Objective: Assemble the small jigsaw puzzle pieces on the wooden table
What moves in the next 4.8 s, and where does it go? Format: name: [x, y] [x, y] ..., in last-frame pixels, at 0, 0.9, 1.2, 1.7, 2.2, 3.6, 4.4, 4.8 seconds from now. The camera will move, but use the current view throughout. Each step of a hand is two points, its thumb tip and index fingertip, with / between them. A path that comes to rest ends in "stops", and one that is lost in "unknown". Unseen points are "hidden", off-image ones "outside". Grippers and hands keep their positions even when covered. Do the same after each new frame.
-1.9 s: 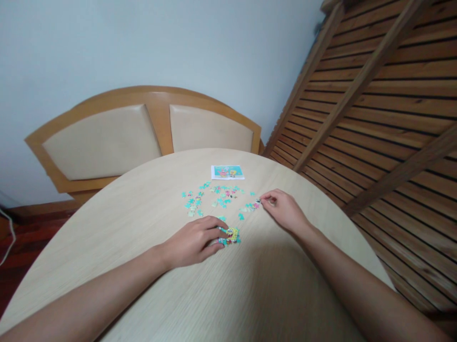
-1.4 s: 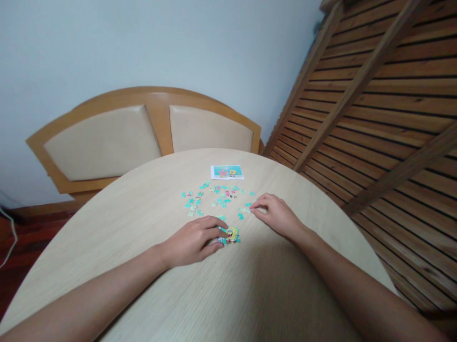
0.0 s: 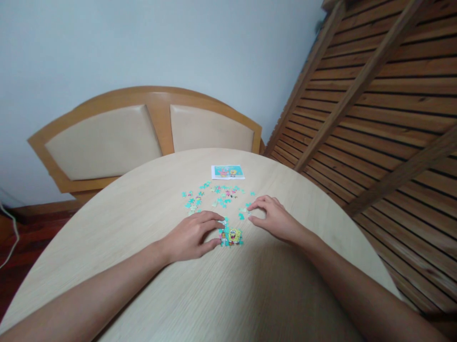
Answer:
pale green puzzle piece: hidden hidden [226, 242] [224, 254] stops
left hand: [221, 241]/[227, 230] [221, 236]/[227, 230] [220, 236]/[227, 230] [221, 236]/[226, 231] [221, 236]/[226, 230] [206, 212]/[210, 205] [197, 205]/[203, 198] [193, 203]/[197, 195]
right hand: [250, 218]/[248, 211] [242, 218]/[244, 221] [229, 241]/[233, 241] [226, 258]/[231, 252] [225, 250]/[231, 249] [229, 255]/[232, 256] stops

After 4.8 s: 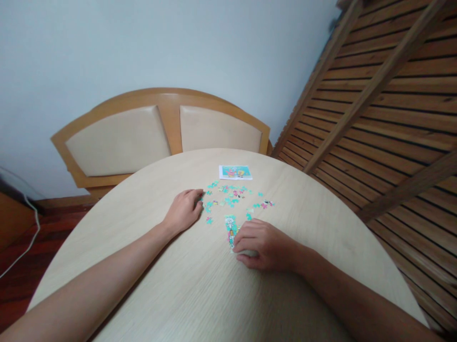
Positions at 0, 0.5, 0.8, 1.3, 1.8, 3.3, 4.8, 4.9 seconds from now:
partly assembled cartoon puzzle section: [231, 229] [231, 229] [232, 228] [243, 230] [240, 230] [238, 232] stops
pink and teal puzzle piece: [208, 220] [208, 220] [211, 225] [219, 228] [229, 231] [231, 237] [230, 233] [230, 233]
turquoise puzzle piece: hidden [214, 211] [218, 212] [227, 217] stops
left hand: [201, 201]/[205, 194] [209, 209]/[214, 204] [214, 213]/[218, 208] [220, 223]/[225, 218] [229, 235]/[232, 228] [231, 241]/[236, 234] [229, 235]/[232, 229] [228, 236]/[233, 229]
right hand: [238, 257]/[238, 256] [239, 254]/[238, 255] [238, 249]/[232, 243] [243, 239]/[240, 240] [243, 242]/[239, 246] [243, 242]/[238, 245] [242, 249]/[237, 249] [243, 249]/[237, 249]

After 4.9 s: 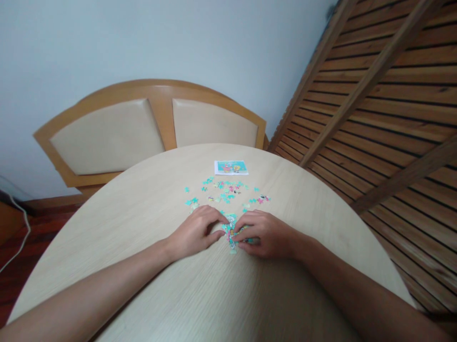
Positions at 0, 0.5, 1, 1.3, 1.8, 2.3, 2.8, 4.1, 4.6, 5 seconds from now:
partly assembled cartoon puzzle section: [233, 230] [234, 230] [236, 230] [236, 230] [236, 230] [236, 230] [241, 231] [231, 220] stops
dark-patterned puzzle piece: hidden [239, 192] [239, 192] [239, 192] [239, 192] [239, 192] [238, 190] [251, 228] [250, 226] [245, 228]
left hand: [224, 232]/[229, 225] [222, 229]/[227, 224] [213, 217]/[219, 207] [209, 214]/[214, 200] [205, 206]/[210, 196] [217, 231]/[228, 214] [222, 238]/[235, 231] [225, 242]/[236, 234] [225, 246]/[239, 233] [224, 247]/[239, 233]
right hand: [240, 245]/[234, 245] [241, 244]/[236, 244] [242, 243]/[235, 243] [242, 241]/[235, 243] [241, 240]/[235, 242] [247, 211]/[243, 205] [242, 208]/[235, 193] [251, 220]/[243, 222] [249, 235]/[250, 226] [246, 236]/[245, 228]

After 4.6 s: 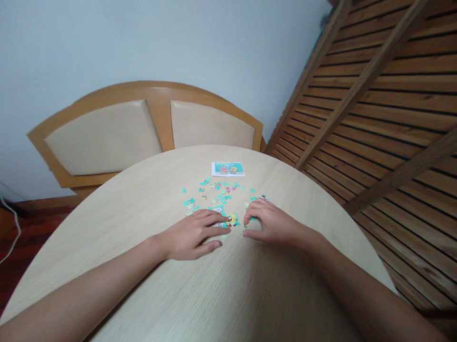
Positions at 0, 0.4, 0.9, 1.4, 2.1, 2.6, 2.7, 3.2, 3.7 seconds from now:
dark-patterned puzzle piece: [246, 226] [241, 228] [236, 231] stops
left hand: [220, 246]/[235, 233] [220, 247]/[235, 233] [221, 248]/[235, 232] [221, 248]/[235, 232] [221, 249]/[236, 232] [221, 248]/[235, 233] [221, 248]/[234, 234] [220, 248]/[236, 234] [219, 234]/[229, 223]
right hand: [245, 235]/[246, 227] [242, 237]/[241, 228] [236, 237]/[236, 229] [237, 236]/[234, 228] [236, 236]/[234, 229] [236, 236]/[236, 234] [237, 236]/[236, 236] stops

